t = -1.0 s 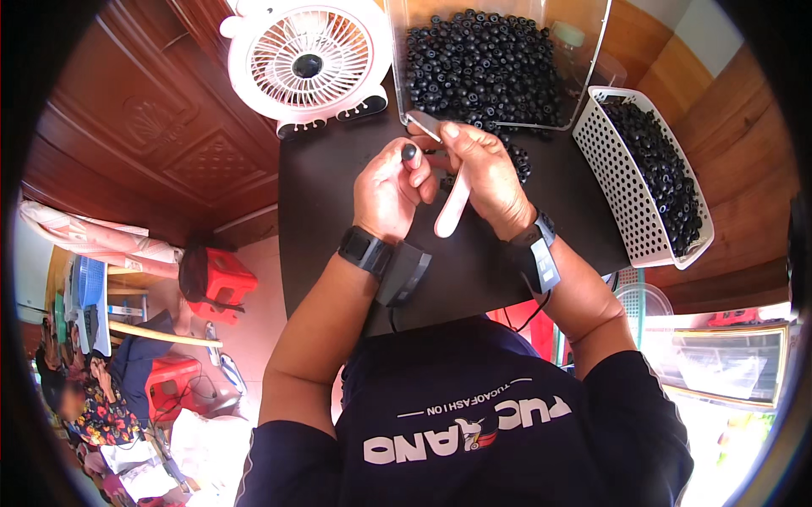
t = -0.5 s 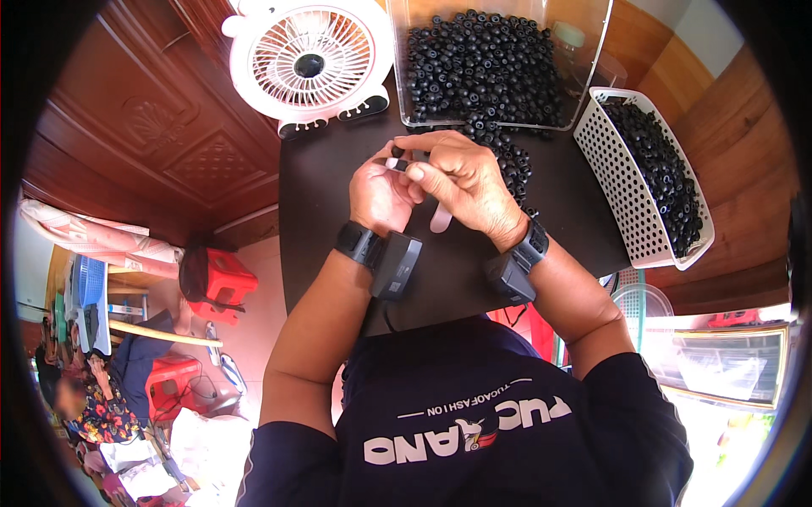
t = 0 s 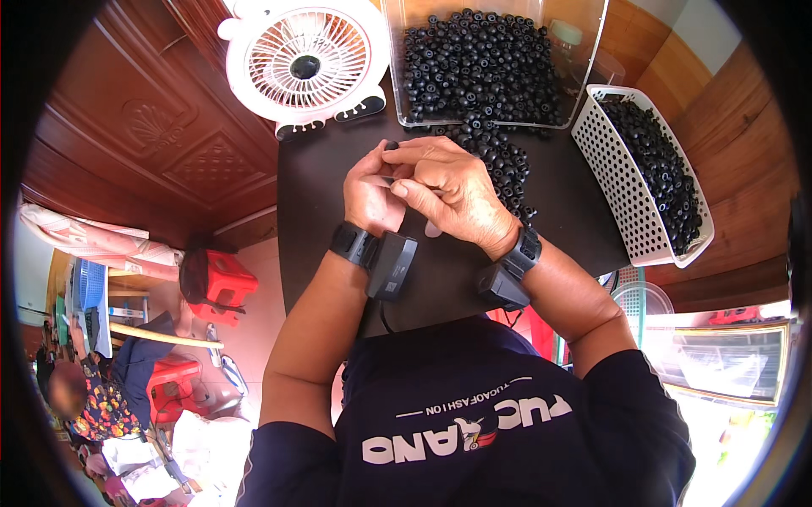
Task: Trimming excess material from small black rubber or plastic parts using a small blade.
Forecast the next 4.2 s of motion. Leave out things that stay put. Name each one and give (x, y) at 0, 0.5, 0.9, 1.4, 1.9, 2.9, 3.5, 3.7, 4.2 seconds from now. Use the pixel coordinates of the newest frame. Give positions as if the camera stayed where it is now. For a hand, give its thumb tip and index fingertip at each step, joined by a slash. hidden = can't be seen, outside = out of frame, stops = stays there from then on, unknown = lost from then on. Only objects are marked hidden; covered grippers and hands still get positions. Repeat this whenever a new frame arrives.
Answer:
small knife with pink handle: (425, 195) (502, 121) (499, 120) (485, 130) (447, 172) (428, 191) (441, 180) stops
small black rubber part: hidden hidden hidden hidden (415, 149) (386, 146) (408, 155) (409, 155) (416, 157)
left hand: (394, 146)/(402, 141) (387, 146)/(410, 154) (436, 175)/(432, 168) (438, 181)/(429, 175) (406, 145)/(417, 154) (371, 138)/(389, 150) (393, 142)/(408, 166) (394, 142)/(409, 167) (402, 147)/(416, 170)
right hand: (401, 188)/(413, 188) (504, 83)/(487, 90) (500, 82)/(486, 100) (481, 92)/(469, 107) (430, 136)/(416, 144) (408, 173)/(411, 188) (430, 139)/(407, 148) stops

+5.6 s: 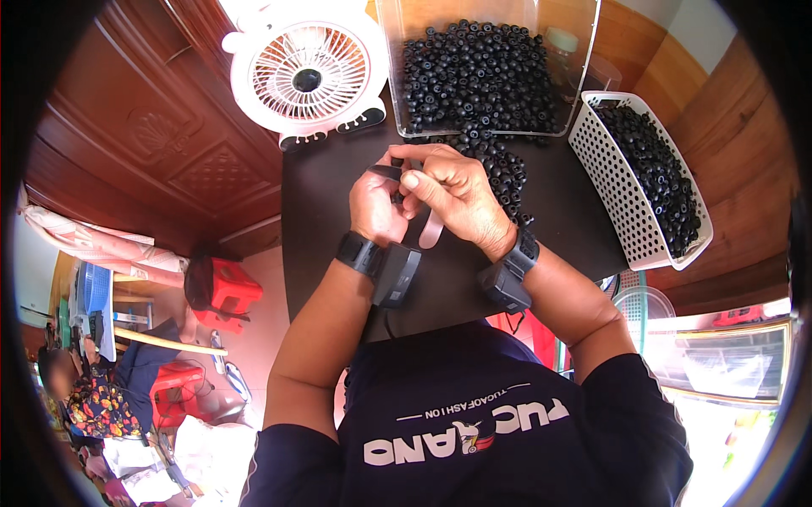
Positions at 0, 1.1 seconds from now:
small knife with pink handle: (429, 196) (516, 120)
left hand: (384, 151)/(402, 167) (401, 158)/(412, 170)
right hand: (408, 178)/(420, 197) (528, 88)/(514, 109)

